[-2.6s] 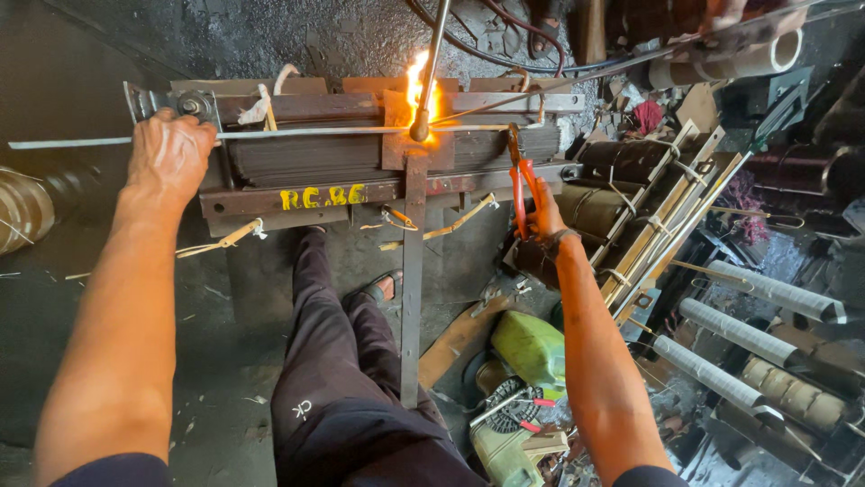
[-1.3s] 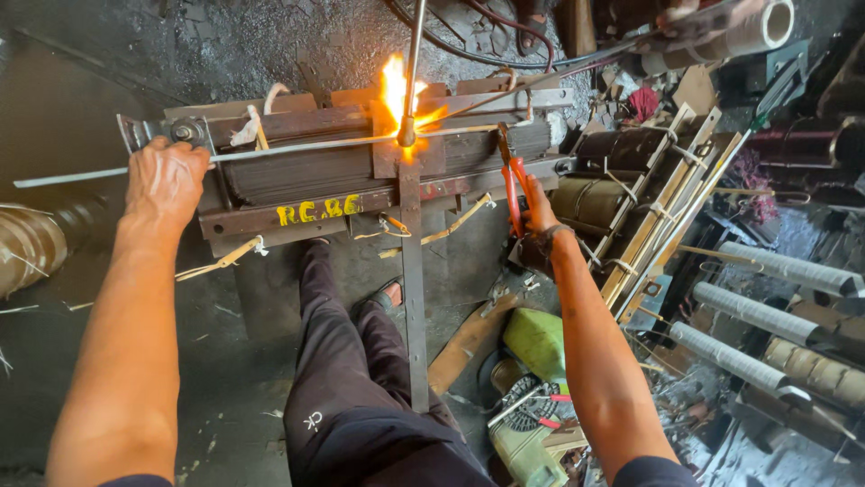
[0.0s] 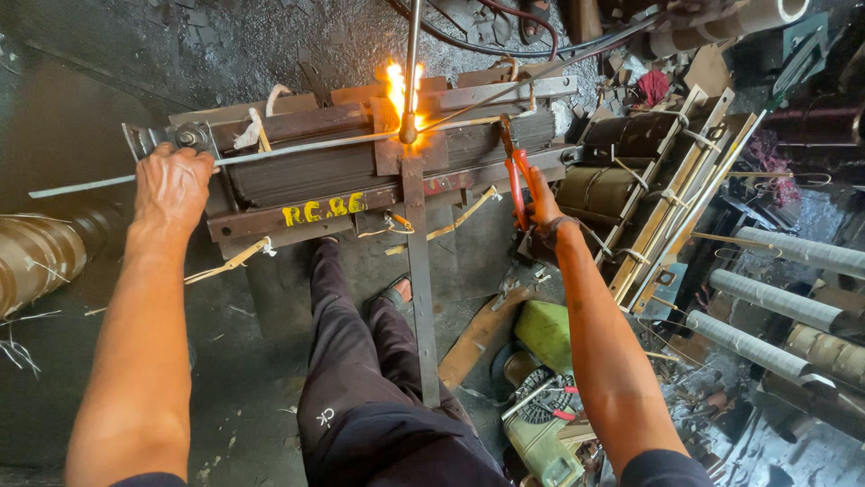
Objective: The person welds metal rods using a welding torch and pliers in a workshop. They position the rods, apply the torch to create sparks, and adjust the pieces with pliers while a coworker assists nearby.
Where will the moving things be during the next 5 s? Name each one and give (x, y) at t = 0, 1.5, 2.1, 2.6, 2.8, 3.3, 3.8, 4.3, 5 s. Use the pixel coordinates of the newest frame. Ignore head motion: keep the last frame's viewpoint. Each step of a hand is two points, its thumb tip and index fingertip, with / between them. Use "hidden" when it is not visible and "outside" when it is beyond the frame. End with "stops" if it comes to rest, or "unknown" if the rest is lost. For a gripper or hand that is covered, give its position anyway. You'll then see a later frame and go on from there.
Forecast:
right hand: (537, 166)/(526, 174) (533, 165)/(513, 172) (534, 165)/(518, 174) (535, 163)/(522, 175) (538, 165)/(522, 172) (547, 151)/(523, 193) (542, 158)/(518, 172) (542, 159)/(515, 201) (544, 162)/(523, 176)

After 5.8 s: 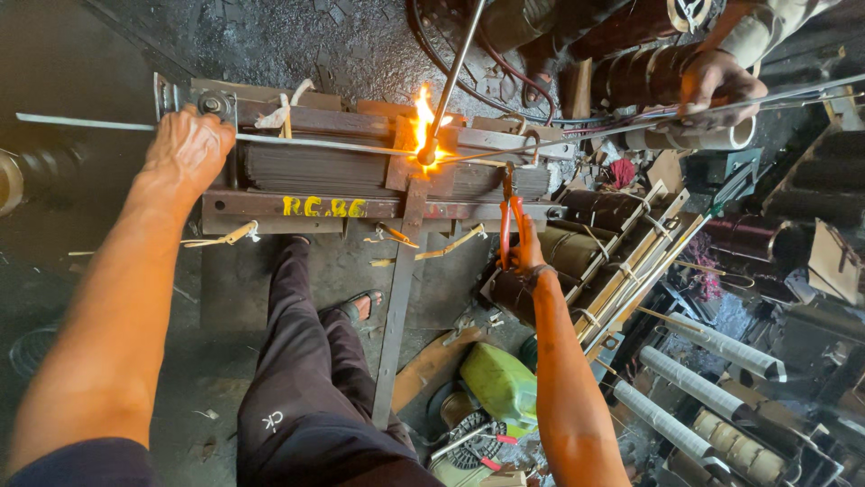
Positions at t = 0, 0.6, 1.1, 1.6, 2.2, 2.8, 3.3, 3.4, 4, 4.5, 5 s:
right hand: (531, 212)/(495, 244) (531, 209)/(497, 233) (529, 210)/(495, 247) (532, 212)/(497, 236) (532, 212)/(501, 231) (533, 214)/(511, 219) (532, 211)/(509, 217) (533, 212)/(513, 213) (533, 211)/(513, 215) (531, 209)/(493, 243) (530, 213)/(513, 211)

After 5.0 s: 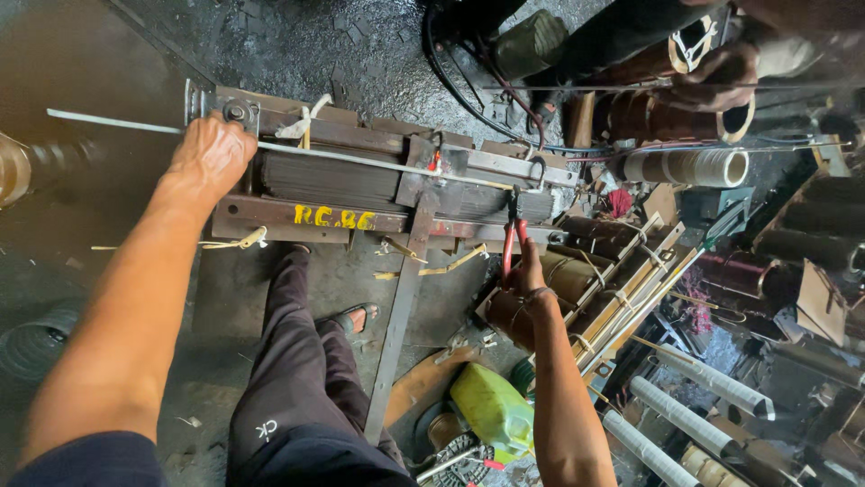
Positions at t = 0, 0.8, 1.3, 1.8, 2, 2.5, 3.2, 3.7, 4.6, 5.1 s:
left hand: (237, 143)/(235, 145) (237, 143)/(235, 144) (219, 145)/(220, 148) (225, 137)/(225, 138) (231, 143)/(231, 142) stops
right hand: (533, 237)/(516, 233) (530, 234)/(500, 267) (527, 235)/(500, 241) (530, 232)/(499, 240) (528, 237)/(498, 244) (527, 236)/(501, 249) (527, 238)/(505, 248) (526, 235)/(494, 253) (526, 239)/(505, 246) (527, 241)/(501, 248)

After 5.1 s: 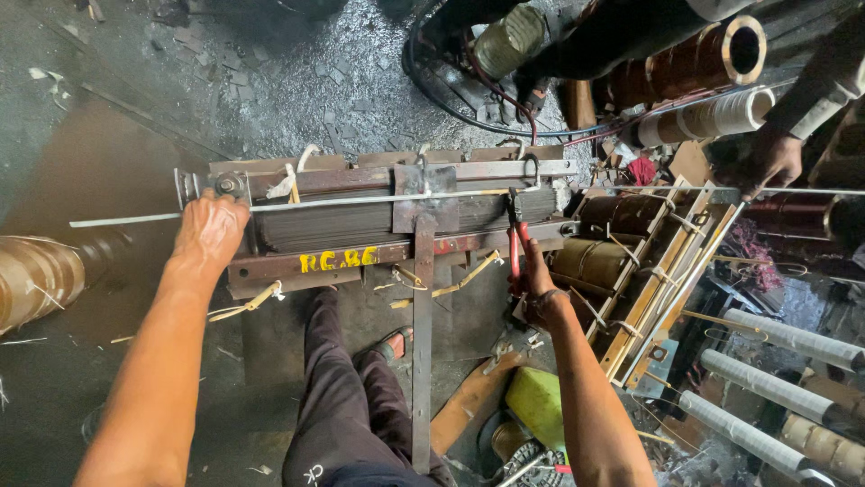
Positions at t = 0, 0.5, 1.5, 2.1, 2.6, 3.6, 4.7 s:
red-handled pliers: (518, 234) (517, 234) (674, 358) (612, 326) (521, 273) (501, 269) (493, 440)
left hand: (231, 211)/(231, 211) (232, 212)/(231, 214) (230, 212)/(229, 213) (229, 211)/(228, 212) (230, 212)/(230, 213) (233, 210)/(232, 212) (237, 205)/(231, 189)
right hand: (535, 240)/(514, 251) (516, 259)/(506, 283) (628, 384)/(614, 393) (576, 349)/(589, 328) (499, 295)/(491, 299) (485, 288)/(486, 303) (480, 442)/(470, 456)

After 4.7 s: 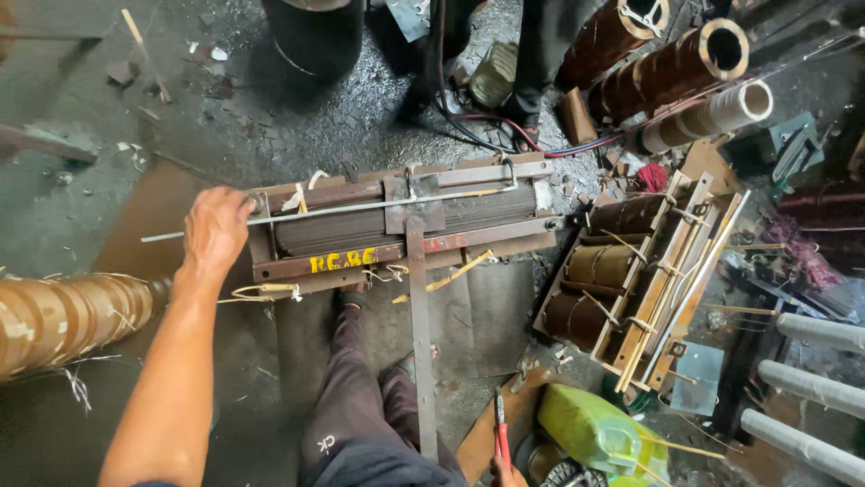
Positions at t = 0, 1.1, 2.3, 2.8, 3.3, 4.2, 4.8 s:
red-handled pliers: (501, 433) (324, 369) (185, 428) (182, 384) (169, 424) (488, 358) (504, 184)
left hand: (248, 204)/(244, 192) (335, 404)/(319, 397) (182, 456)/(168, 444) (178, 411)/(164, 400) (170, 455)/(152, 449) (404, 435)/(398, 403) (431, 402)/(435, 408)
right hand: (487, 433)/(480, 451) (423, 434)/(453, 400) (439, 406)/(460, 410) (416, 433)/(433, 440) (423, 375)/(448, 373) (476, 358)/(473, 349) (470, 248)/(462, 236)

